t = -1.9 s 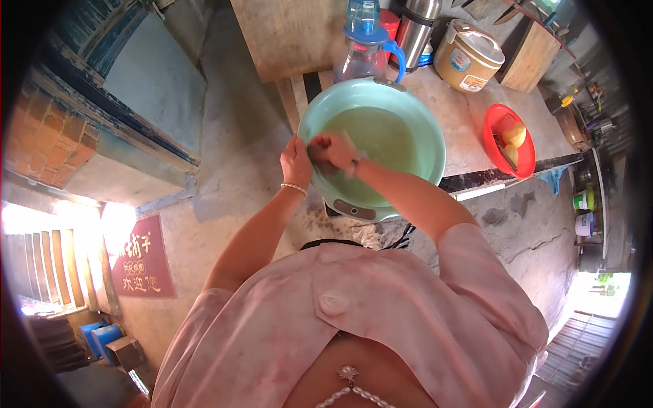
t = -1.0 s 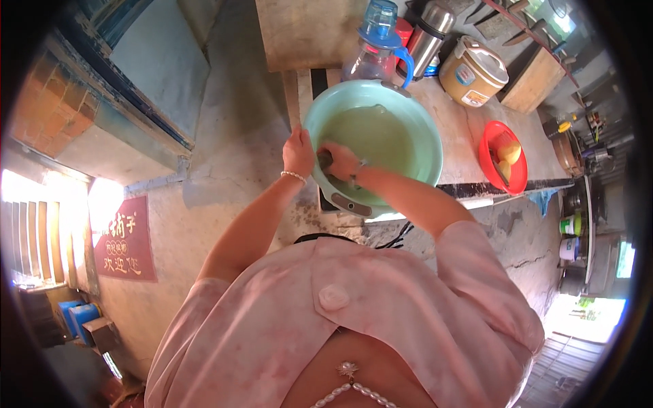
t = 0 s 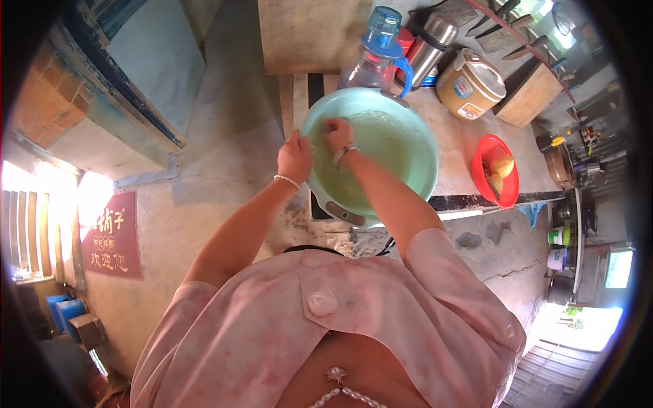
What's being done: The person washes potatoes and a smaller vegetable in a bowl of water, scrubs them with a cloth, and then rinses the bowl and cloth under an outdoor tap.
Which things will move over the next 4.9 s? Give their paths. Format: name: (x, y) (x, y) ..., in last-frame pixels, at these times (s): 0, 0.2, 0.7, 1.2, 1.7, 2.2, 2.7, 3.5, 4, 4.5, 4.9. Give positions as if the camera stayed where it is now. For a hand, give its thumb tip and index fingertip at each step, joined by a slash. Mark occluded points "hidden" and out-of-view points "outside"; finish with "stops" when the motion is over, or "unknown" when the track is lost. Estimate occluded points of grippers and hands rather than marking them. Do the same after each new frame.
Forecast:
grey dishcloth: (326, 128) (324, 153) (372, 122) (418, 149) (376, 205) (343, 168) (376, 136) (384, 143) (367, 145) (356, 162) (368, 152)
left hand: (303, 139)/(301, 135) (308, 141)/(302, 135) (310, 151)/(305, 140) (314, 148)/(310, 134) (319, 145)/(314, 131) (318, 148)/(314, 133) (315, 143)/(309, 136) (380, 107)/(397, 123) (378, 137)/(384, 138) (371, 170)/(368, 167) (365, 156)/(361, 149)
right hand: (330, 132)/(328, 123) (326, 152)/(318, 143) (392, 107)/(382, 112) (421, 163)/(419, 161) (381, 209)/(370, 210) (355, 191)/(338, 178) (377, 161)/(370, 142) (397, 134)/(382, 122) (387, 149)/(378, 117) (374, 162)/(359, 137) (364, 164)/(365, 156)

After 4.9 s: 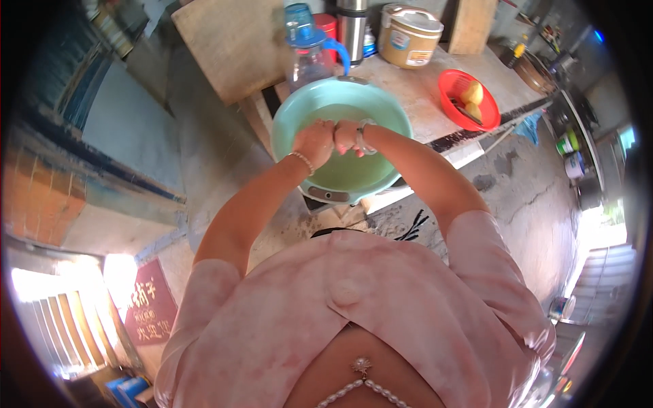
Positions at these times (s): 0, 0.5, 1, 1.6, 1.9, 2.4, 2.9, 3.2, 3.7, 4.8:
mint green plastic basin: (342, 140) (342, 140) (342, 140) (342, 140) (342, 140) (424, 165) (539, 257) (559, 275) (578, 259) (594, 284)
grey dishcloth: (335, 134) (331, 132) (331, 119) (249, 128) (259, 132) (323, 116) (516, 176) (559, 207) (585, 207) (604, 252)
left hand: (333, 139)/(328, 134) (336, 148)/(325, 145) (330, 125)/(324, 123) (270, 132)/(262, 130) (276, 145)/(273, 137) (339, 140)/(341, 128) (513, 203)/(515, 195) (553, 227)/(552, 226) (580, 218)/(579, 217) (600, 257)/(600, 257)
right hand: (336, 146)/(335, 139) (335, 135)/(316, 119) (333, 126)/(331, 119) (394, 113)/(411, 87) (383, 149)/(396, 143) (466, 197)/(476, 186) (548, 298)/(552, 292) (560, 319)/(564, 311) (572, 305)/(574, 303) (587, 315)/(588, 316)

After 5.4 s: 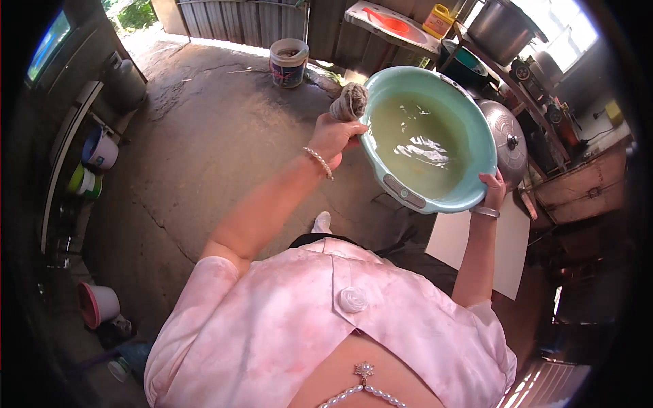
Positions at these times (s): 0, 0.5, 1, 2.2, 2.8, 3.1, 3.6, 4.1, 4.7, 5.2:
mint green plastic basin: (426, 140) (409, 134) (386, 124) (384, 82) (325, 48) (289, 31) (258, 27) (265, 30) (290, 26) (292, 26)
grey dishcloth: (350, 103) (369, 116) (354, 117) (241, 97) (219, 106) (238, 69) (240, 52) (248, 43) (268, 38) (266, 38)
left hand: (367, 129)/(366, 121) (367, 129)/(367, 124) (352, 124)/(351, 126) (240, 92)/(240, 103) (215, 100)/(219, 106) (242, 56)/(245, 63) (239, 38)/(240, 43) (249, 34)/(247, 39) (274, 30)/(272, 35) (273, 31)/(273, 36)
right hand: (482, 177)/(482, 161) (443, 172)/(447, 161) (419, 146)/(423, 143) (410, 69)/(413, 68) (356, 37)/(358, 33) (317, 22)/(320, 20) (286, 17)/(287, 15) (301, 8)/(310, 9) (316, 12)/(313, 11) (312, 32)/(321, 39)

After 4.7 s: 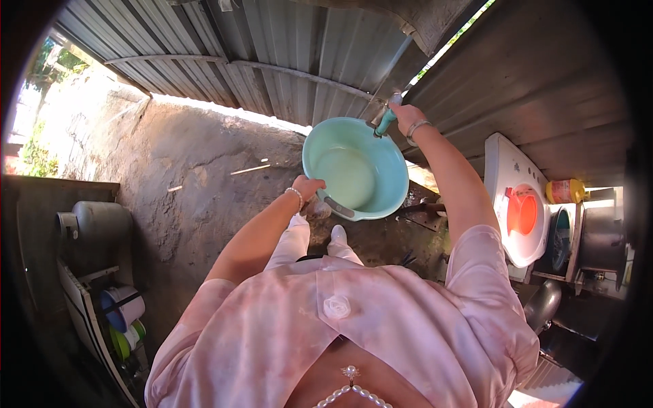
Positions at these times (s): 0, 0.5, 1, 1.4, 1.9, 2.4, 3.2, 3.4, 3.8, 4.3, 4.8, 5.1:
mint green plastic basin: (355, 168) (358, 168) (369, 169) (374, 185) (355, 181) (344, 170) stops
grey dishcloth: (318, 208) (311, 201) (315, 204) (247, 239) (231, 301) (232, 274) (238, 213) (232, 214) (225, 219) (317, 161) (334, 131) (317, 123)
left hand: (324, 184)/(320, 186) (321, 181)/(319, 181) (330, 176)/(324, 178) (245, 217)/(242, 221) (228, 283)/(224, 285) (228, 254)/(226, 260) (235, 206)/(237, 210) (228, 205)/(232, 210) (229, 212)/(227, 212) (315, 143)/(322, 147) (306, 116)/(311, 122) (316, 97)/(318, 104)
right hand: (401, 118)/(391, 107) (402, 192)/(411, 194) (398, 204)/(396, 205) (390, 220)/(390, 223) (372, 214)/(373, 217) (393, 273)/(392, 271) (425, 265)/(425, 261) (430, 257)/(431, 252) (430, 254)/(430, 248) (396, 167)/(397, 135) (376, 134)/(366, 117) (379, 125)/(373, 118)

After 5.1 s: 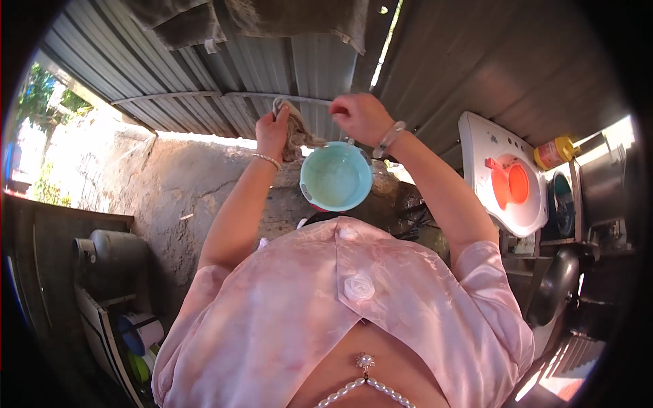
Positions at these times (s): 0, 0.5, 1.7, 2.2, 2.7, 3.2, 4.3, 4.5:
grey dishcloth: (295, 129) (364, 78) (391, 80) (388, 98) (445, 152) (461, 213) (410, 301) (411, 295)
left hand: (290, 107)/(294, 114) (358, 85)/(363, 63) (379, 69)/(391, 69) (374, 72)/(392, 83) (455, 144)/(462, 137) (471, 185)/(477, 208) (316, 183)/(321, 183) (319, 185)/(323, 185)
right hand: (339, 119)/(335, 116) (373, 89)/(362, 81) (381, 93)/(378, 89) (378, 138)/(378, 127) (579, 120)/(581, 113) (556, 137)/(556, 86) (425, 302)/(424, 292) (419, 297)/(427, 285)

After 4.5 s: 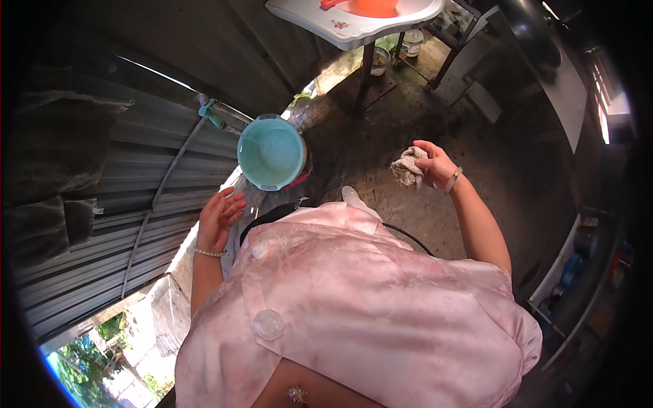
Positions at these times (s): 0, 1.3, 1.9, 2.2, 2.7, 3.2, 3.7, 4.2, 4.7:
grey dishcloth: (409, 167) (381, 177) (372, 168) (348, 158) (356, 152) (412, 166) (435, 184) (450, 200) (468, 253)
left hand: (223, 197)/(232, 190) (228, 211)/(236, 205) (232, 212)/(239, 206) (230, 210)/(237, 204) (227, 209)/(234, 203) (228, 211)/(235, 206) (239, 212)/(246, 207) (242, 216)/(247, 212) (215, 240)/(220, 237)
right hand: (416, 162)/(412, 144) (380, 176)/(380, 158) (378, 172)/(368, 160) (357, 163)/(349, 155) (365, 157)/(357, 148) (407, 160)/(404, 150) (440, 168)/(432, 171) (450, 187)/(445, 189) (468, 242)/(463, 245)

